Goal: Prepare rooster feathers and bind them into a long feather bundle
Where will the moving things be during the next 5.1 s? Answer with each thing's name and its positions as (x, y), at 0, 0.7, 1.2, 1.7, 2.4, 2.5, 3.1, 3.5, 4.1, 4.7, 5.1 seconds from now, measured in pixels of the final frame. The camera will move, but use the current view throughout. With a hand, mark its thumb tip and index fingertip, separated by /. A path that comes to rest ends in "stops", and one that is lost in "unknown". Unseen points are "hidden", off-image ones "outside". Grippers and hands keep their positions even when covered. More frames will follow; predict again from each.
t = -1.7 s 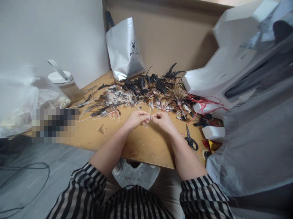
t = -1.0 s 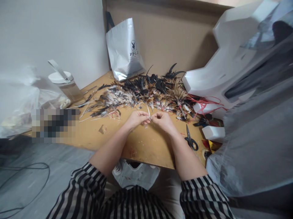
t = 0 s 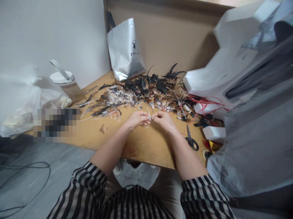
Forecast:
left hand: (151, 118)/(150, 118) (151, 118)/(150, 117) (151, 117)/(149, 116) (151, 117)/(149, 117) (150, 116)/(148, 115) (149, 116)/(147, 113) (150, 116)/(148, 110) (151, 117)/(148, 110) (151, 117)/(147, 110) (151, 119)/(150, 114) (153, 119)/(151, 121)

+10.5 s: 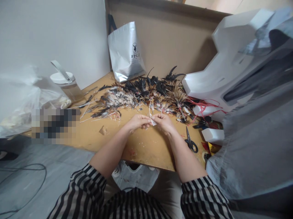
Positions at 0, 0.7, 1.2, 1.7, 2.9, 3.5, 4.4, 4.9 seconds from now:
left hand: (152, 121)/(152, 124) (151, 117)/(150, 118) (152, 119)/(151, 121) (151, 116)/(150, 119) (151, 119)/(151, 121) (151, 120)/(150, 122) (150, 116)/(149, 117) (150, 117)/(149, 118)

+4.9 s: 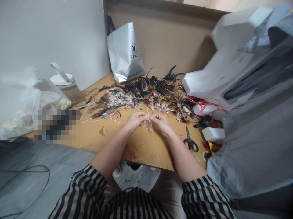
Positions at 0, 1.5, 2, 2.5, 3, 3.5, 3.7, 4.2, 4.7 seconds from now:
pale rooster feather with white quill: (149, 120) (146, 124) (145, 124) (148, 128) (148, 124) (149, 123) (148, 124) (149, 123) (149, 121)

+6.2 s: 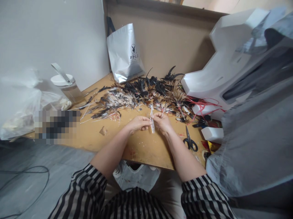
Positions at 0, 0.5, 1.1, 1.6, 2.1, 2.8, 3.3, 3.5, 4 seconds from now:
pale rooster feather with white quill: (152, 120) (150, 115) (152, 114) (153, 115) (151, 114) (152, 112) (149, 115) (147, 116) (150, 119)
left hand: (153, 123)/(152, 125) (152, 123)/(152, 125) (151, 120)/(151, 120) (152, 123)/(151, 124) (152, 122)/(151, 124) (152, 121)/(151, 124) (149, 115)/(148, 117) (148, 115)/(147, 117) (151, 119)/(150, 120)
right hand: (151, 115)/(154, 117) (151, 115)/(153, 118) (152, 116)/(154, 118) (153, 115)/(155, 118) (151, 117)/(153, 119) (151, 116)/(155, 118) (148, 120)/(151, 121) (147, 121)/(150, 122) (151, 116)/(153, 118)

